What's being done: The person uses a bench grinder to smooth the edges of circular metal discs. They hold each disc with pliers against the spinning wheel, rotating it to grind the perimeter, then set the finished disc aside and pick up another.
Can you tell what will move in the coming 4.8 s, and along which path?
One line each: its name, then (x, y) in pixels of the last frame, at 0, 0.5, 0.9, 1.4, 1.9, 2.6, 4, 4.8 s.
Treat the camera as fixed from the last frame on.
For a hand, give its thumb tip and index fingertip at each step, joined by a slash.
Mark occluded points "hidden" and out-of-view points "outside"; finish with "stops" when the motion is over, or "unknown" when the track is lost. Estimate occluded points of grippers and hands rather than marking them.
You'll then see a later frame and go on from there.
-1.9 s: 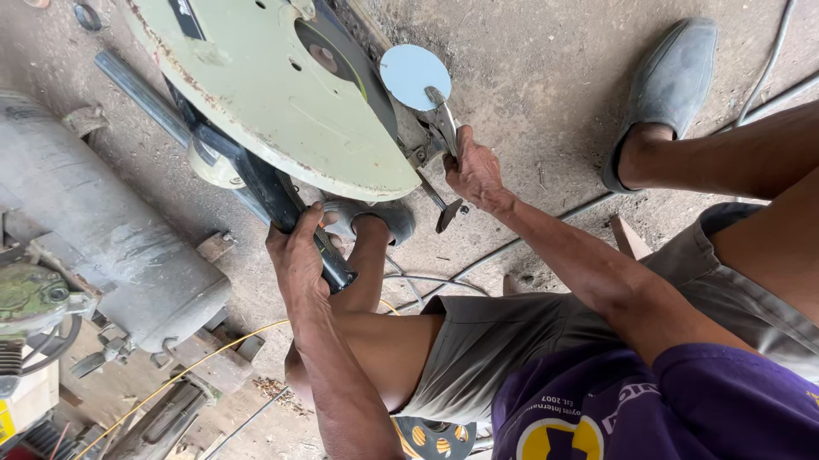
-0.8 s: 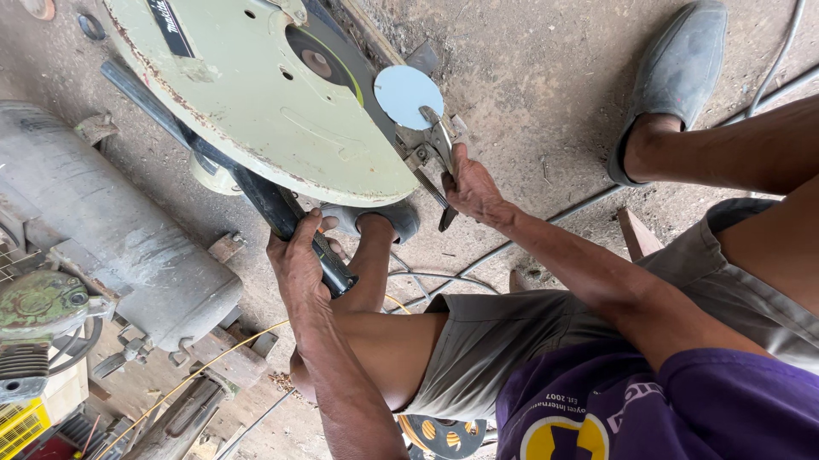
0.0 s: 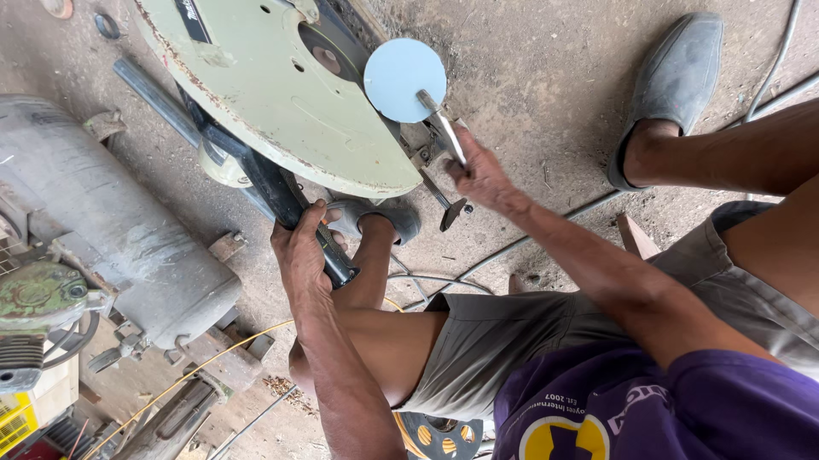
light blue metal disc: (404, 80) (435, 43) (410, 62) (419, 72) (420, 80) (422, 93) (422, 134) (407, 118)
silver locking pliers: (445, 132) (438, 121) (417, 132) (442, 131) (473, 124) (490, 97) (483, 161) (460, 158)
right hand: (448, 161)/(447, 124) (430, 153)/(445, 142) (413, 161)/(434, 147) (452, 169)/(453, 151) (496, 147)/(494, 138) (517, 114)/(525, 102) (486, 190)/(478, 181) (457, 193)/(459, 182)

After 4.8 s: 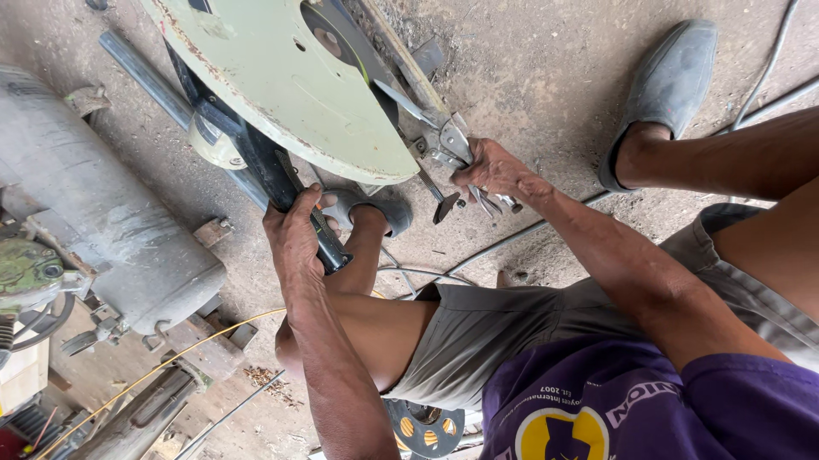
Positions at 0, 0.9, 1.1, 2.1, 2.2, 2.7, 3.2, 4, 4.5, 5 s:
light blue metal disc: (404, 102) (421, 38) (393, 42) (406, 94) (408, 99) (438, 101) (438, 22) (429, 55) (422, 74) (411, 101)
silver locking pliers: (457, 146) (446, 106) (431, 107) (468, 114) (470, 110) (503, 99) (520, 69) (460, 133) (453, 128) (471, 134)
left hand: (317, 186)/(307, 184) (316, 186)/(309, 184) (316, 184)/(310, 184) (319, 193)/(313, 193) (320, 197)/(315, 194) (319, 205)/(316, 200) (323, 193)/(321, 188) (319, 197)/(316, 196) (317, 183)/(310, 182) (319, 185)/(311, 184)
right hand: (452, 181)/(455, 170) (456, 141)/(464, 125) (439, 131)/(450, 111) (499, 130)/(492, 108) (502, 124)/(492, 103) (534, 117)/(537, 97) (515, 106)/(522, 75) (441, 164)/(444, 127) (443, 147)/(440, 131) (470, 161)/(466, 144)

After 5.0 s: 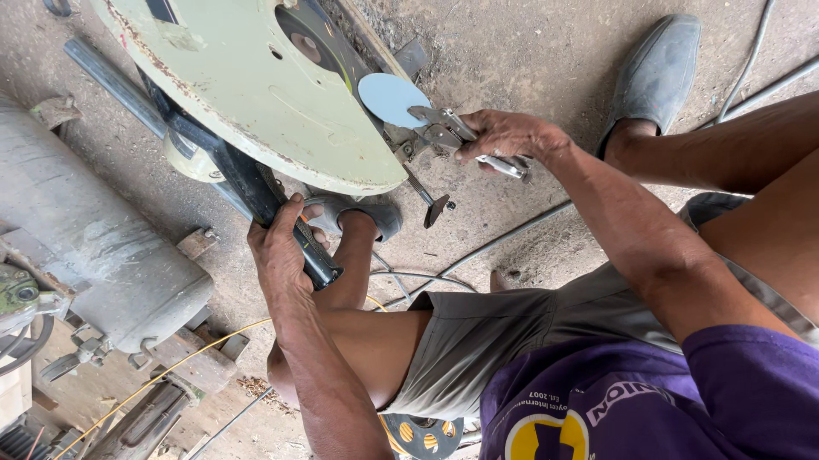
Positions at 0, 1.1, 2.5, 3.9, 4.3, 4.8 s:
light blue metal disc: (394, 100) (416, 48) (422, 94) (424, 112) (423, 240) (418, 251)
silver locking pliers: (458, 133) (466, 101) (462, 153) (510, 179) (528, 254) (521, 258)
left hand: (299, 195)/(291, 193) (296, 199)/(294, 199) (300, 212)/(299, 209) (264, 217)/(194, 241) (379, 259)/(360, 221) (360, 271)/(351, 256)
right hand: (459, 161)/(454, 143) (451, 115)/(447, 83) (445, 178)/(453, 152) (505, 214)/(502, 181) (540, 293)/(519, 256) (523, 291)/(492, 248)

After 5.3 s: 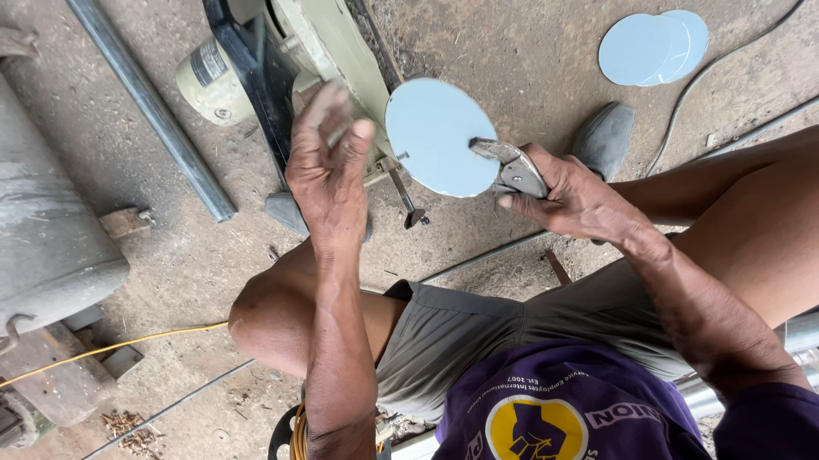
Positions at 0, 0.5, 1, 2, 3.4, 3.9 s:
light blue metal disc: (442, 137) (471, 103) (449, 81) (410, 101) (421, 75) (426, 51)
silver locking pliers: (521, 174) (531, 142) (463, 136) (452, 139) (464, 128) (460, 114)
left hand: (373, 132)/(346, 96) (400, 133)/(401, 115) (309, 143)/(241, 136) (323, 127)/(271, 113) (317, 132)/(262, 118) (320, 127)/(263, 115)
right hand: (504, 208)/(501, 181) (521, 154)/(537, 132) (455, 135)/(446, 139) (441, 156)/(433, 138) (446, 133)/(439, 144) (448, 138)/(462, 122)

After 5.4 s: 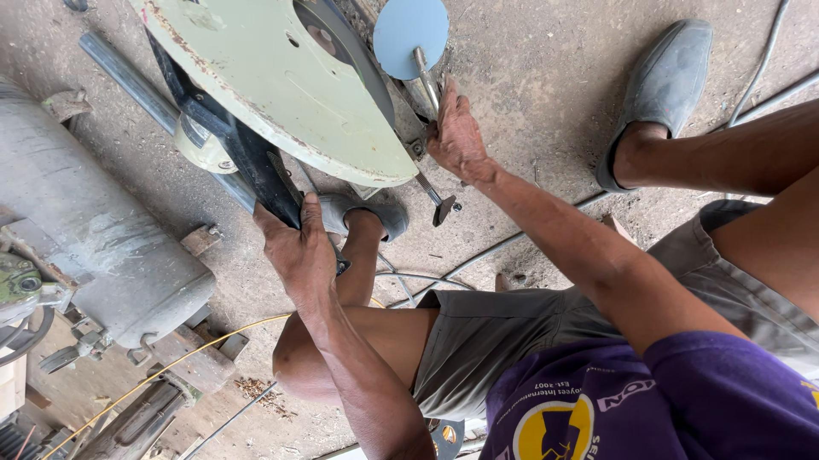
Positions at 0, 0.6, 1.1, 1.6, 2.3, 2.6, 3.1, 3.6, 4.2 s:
light blue metal disc: (411, 34) (397, 50) (403, 76) (427, 104) (403, 53) (390, 58) (383, 80) (404, 93) (429, 62)
silver locking pliers: (431, 93) (424, 111) (461, 104) (487, 89) (430, 119) (417, 120) (423, 128) (466, 119) (496, 77)
left hand: (311, 195)/(259, 188) (310, 198)/(259, 190) (311, 202)/(259, 199) (312, 205)/(257, 207) (308, 200)/(262, 195) (305, 195)/(260, 187) (308, 200)/(261, 196) stops
right hand: (439, 136)/(453, 80) (438, 145)/(448, 87) (495, 113)/(461, 76) (531, 86)/(478, 66) (436, 131)/(445, 122) (443, 102)/(423, 122) (436, 152)/(443, 130) (492, 135)/(489, 112) (513, 88)/(506, 83)

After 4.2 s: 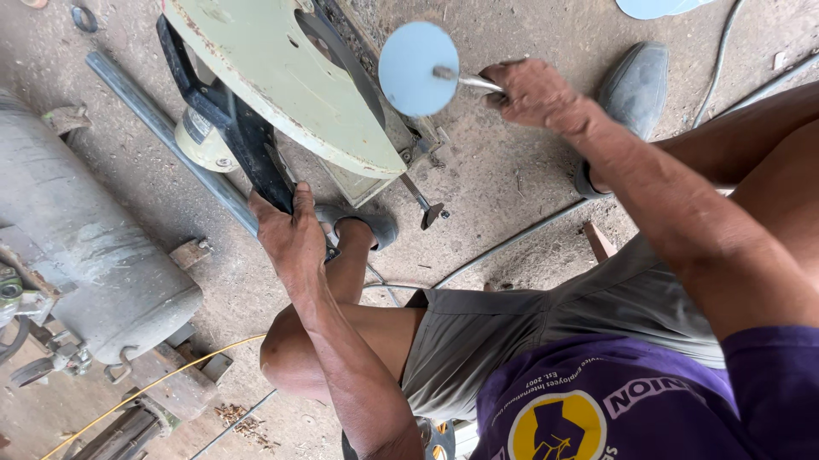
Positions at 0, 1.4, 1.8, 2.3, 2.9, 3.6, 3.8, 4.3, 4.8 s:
light blue metal disc: (418, 69) (407, 52) (392, 55) (401, 72) (419, 107) (403, 56) (397, 62) (454, 53) outside
silver locking pliers: (480, 83) (428, 125) (410, 126) (428, 135) (473, 118) (437, 87) (433, 87) (533, 32) outside
left hand: (304, 185)/(258, 183) (305, 180)/(259, 179) (300, 178)/(257, 175) (300, 178)/(262, 175) (302, 181)/(259, 179) (302, 183)/(258, 182) (301, 179)/(262, 177) (310, 185)/(260, 186) (262, 179)/(214, 188)
right hand: (496, 93)/(489, 89) (418, 144)/(426, 142) (402, 147)/(409, 137) (423, 163)/(426, 149) (492, 131)/(484, 106) (459, 119)/(453, 97) (465, 119)/(451, 95) (568, 42)/(551, 4) outside

